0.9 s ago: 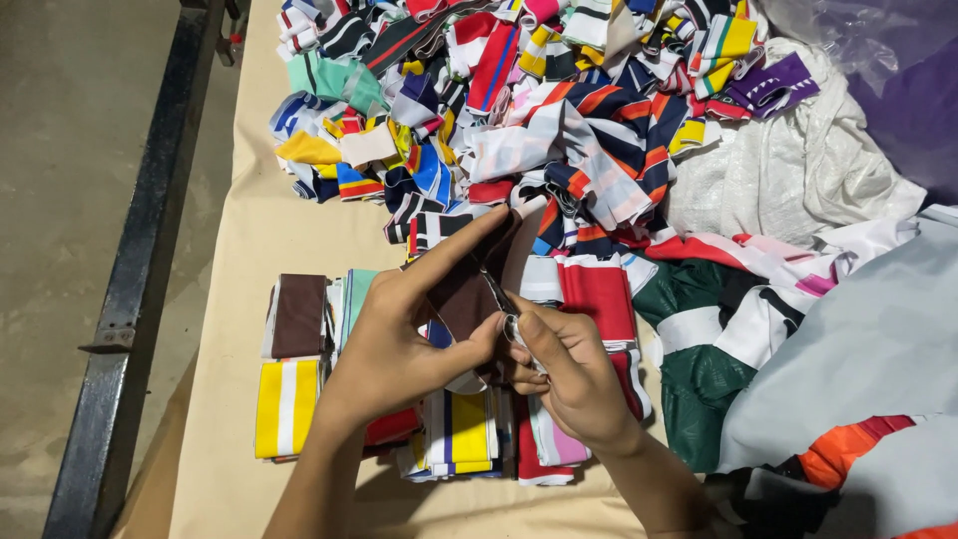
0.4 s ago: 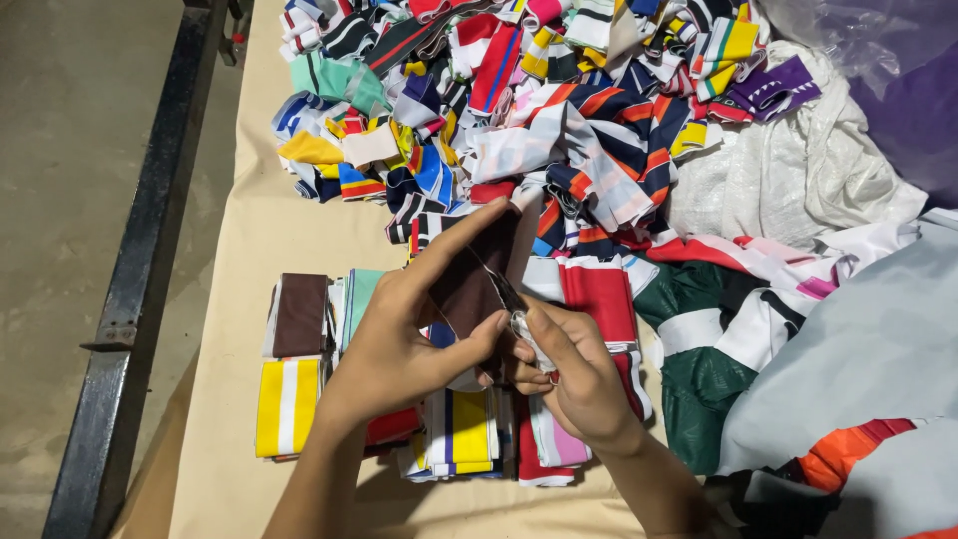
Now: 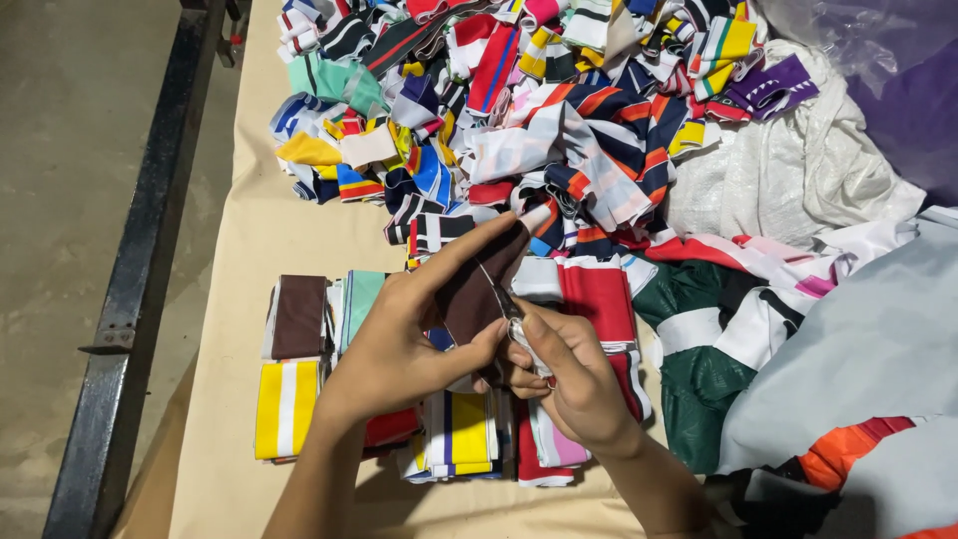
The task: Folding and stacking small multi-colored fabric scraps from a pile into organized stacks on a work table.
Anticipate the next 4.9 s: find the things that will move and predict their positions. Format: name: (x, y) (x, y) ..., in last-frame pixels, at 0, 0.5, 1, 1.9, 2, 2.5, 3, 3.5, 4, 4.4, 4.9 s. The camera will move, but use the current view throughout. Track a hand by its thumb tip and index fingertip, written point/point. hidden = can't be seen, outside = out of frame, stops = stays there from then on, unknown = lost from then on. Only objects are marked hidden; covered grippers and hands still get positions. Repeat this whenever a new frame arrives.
left hand: (506, 325)/(512, 217) (500, 300)/(508, 229) (497, 300)/(503, 226) (503, 305)/(503, 219) (502, 304)/(501, 216) (508, 308)/(502, 215) (511, 313)/(502, 216) (511, 316)/(506, 215) (507, 319)/(503, 218) stops
right hand: (527, 319)/(500, 340) (540, 318)/(528, 349) (534, 319)/(527, 350) (535, 317)/(514, 340) (536, 317)/(523, 346) (539, 317)/(531, 352) (539, 319)/(536, 358) (534, 318)/(520, 350) (529, 319)/(510, 341) (534, 317)/(516, 343) (530, 316)/(516, 346)

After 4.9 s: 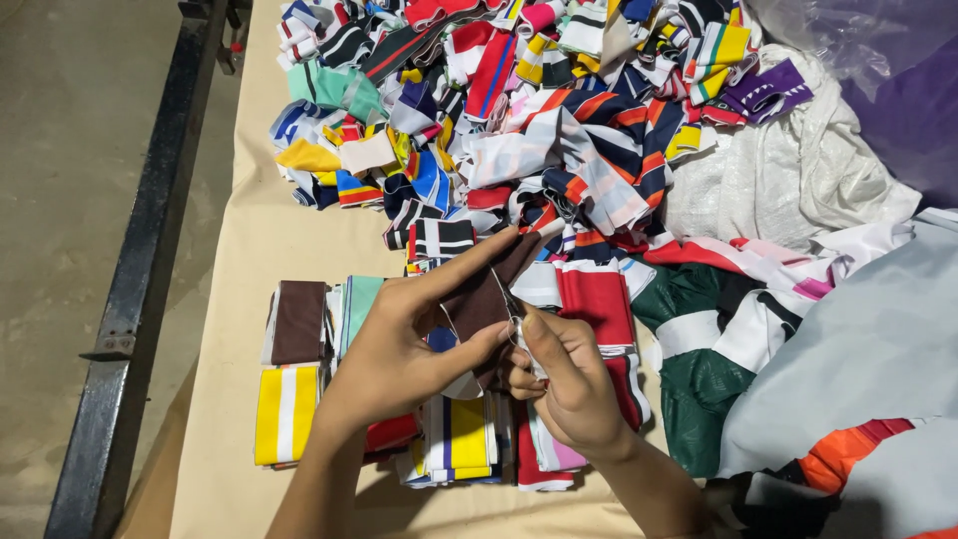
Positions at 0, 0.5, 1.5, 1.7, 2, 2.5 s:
brown fabric strip with white edging: (481, 301) (484, 301) (468, 283) (467, 286) (470, 293) (473, 291)
left hand: (505, 329)/(510, 230) (508, 328)/(512, 227) (489, 307)/(493, 226) (492, 311)/(493, 225) (495, 320)/(503, 233) (494, 322)/(504, 226)
right hand: (528, 320)/(515, 350) (525, 317)/(516, 350) (520, 326)/(488, 325) (518, 326)/(483, 325) (517, 327)/(493, 341) (519, 325)/(496, 346)

